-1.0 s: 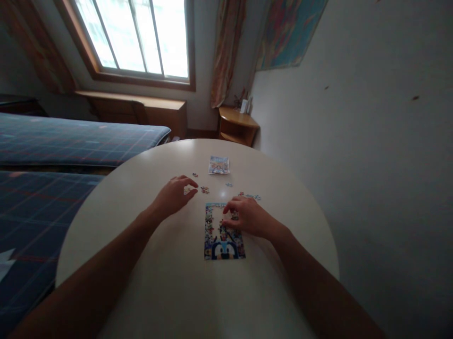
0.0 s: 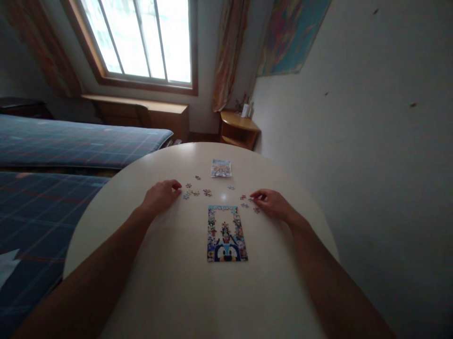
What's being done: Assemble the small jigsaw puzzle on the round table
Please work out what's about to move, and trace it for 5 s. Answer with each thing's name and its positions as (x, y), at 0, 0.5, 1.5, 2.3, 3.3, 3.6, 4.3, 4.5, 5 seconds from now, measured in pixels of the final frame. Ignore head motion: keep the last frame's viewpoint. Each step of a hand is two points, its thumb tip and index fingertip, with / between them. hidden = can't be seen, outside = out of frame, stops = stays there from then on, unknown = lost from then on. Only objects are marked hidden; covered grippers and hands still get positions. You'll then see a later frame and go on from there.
reddish jigsaw piece: (243, 197) (243, 197) (244, 198) (243, 201) (224, 220) stops
left hand: (179, 191)/(180, 189) (179, 191)/(180, 188) (224, 231)/(225, 201) (224, 231)/(222, 202) (223, 231)/(222, 203) (223, 231)/(221, 203) (223, 231)/(223, 203) (224, 231)/(222, 203) (215, 214)/(216, 196)
right hand: (254, 200)/(251, 198) (248, 195)/(247, 193) (245, 200)/(246, 198) (246, 203)/(245, 202) (228, 220)/(224, 220) (229, 220)/(225, 220) (231, 220)/(224, 222) (236, 214)/(230, 214) (256, 200)/(254, 199)

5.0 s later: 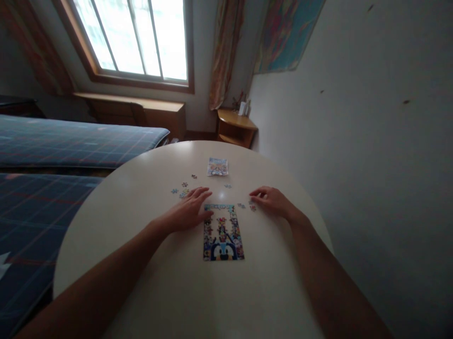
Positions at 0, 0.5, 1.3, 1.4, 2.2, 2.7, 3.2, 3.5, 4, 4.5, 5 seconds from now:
light blue jigsaw piece: (174, 191) (173, 192) (172, 194) (172, 195) (174, 196) (208, 204) (213, 208) (215, 206) (217, 209) (220, 207) (221, 210)
left hand: (212, 212)/(212, 195) (187, 193)/(189, 189) (170, 196)/(171, 194) (169, 197)/(171, 196) (171, 199)/(173, 198) (208, 206)/(205, 206) (213, 209)/(212, 209) (215, 209)/(216, 207) (215, 213)/(215, 210) (220, 224)/(217, 199) (220, 227)/(217, 200)
right hand: (252, 198)/(251, 197) (259, 198)/(257, 197) (258, 195)/(255, 194) (257, 195)/(255, 194) (257, 195)/(254, 194) (227, 206)/(223, 201) (217, 215)/(214, 209) (218, 208)/(214, 203) (221, 210)/(217, 209) (224, 210)/(218, 208) (225, 213)/(220, 212)

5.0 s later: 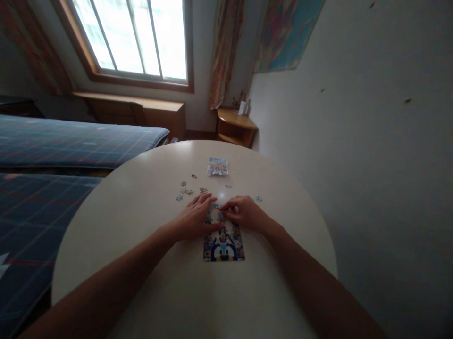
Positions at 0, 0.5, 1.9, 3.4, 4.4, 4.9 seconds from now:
blue patterned jigsaw piece: hidden hidden (241, 205) (225, 209) stops
left hand: (220, 227)/(217, 200) (220, 227)/(216, 201) (222, 227)/(217, 202) (220, 228)/(217, 201) (219, 215)/(215, 199) (219, 215)/(215, 199)
right hand: (225, 213)/(220, 212) (224, 214)/(220, 213) (243, 208)/(242, 205) (226, 210)/(225, 210) (226, 214)/(227, 214) (228, 211)/(230, 211)

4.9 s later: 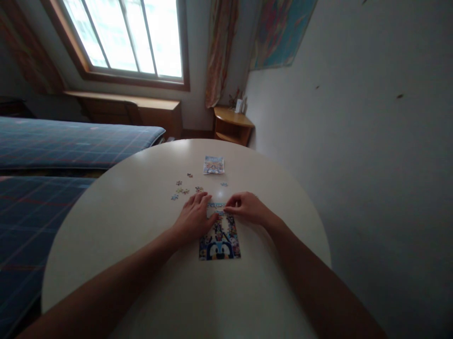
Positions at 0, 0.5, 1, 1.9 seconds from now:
left hand: (216, 213)/(212, 197) (216, 212)/(214, 197) (222, 219)/(226, 219) (222, 218)/(227, 218)
right hand: (224, 210)/(226, 209) (227, 208)/(227, 209) (231, 211)/(230, 210) (252, 194)/(250, 193)

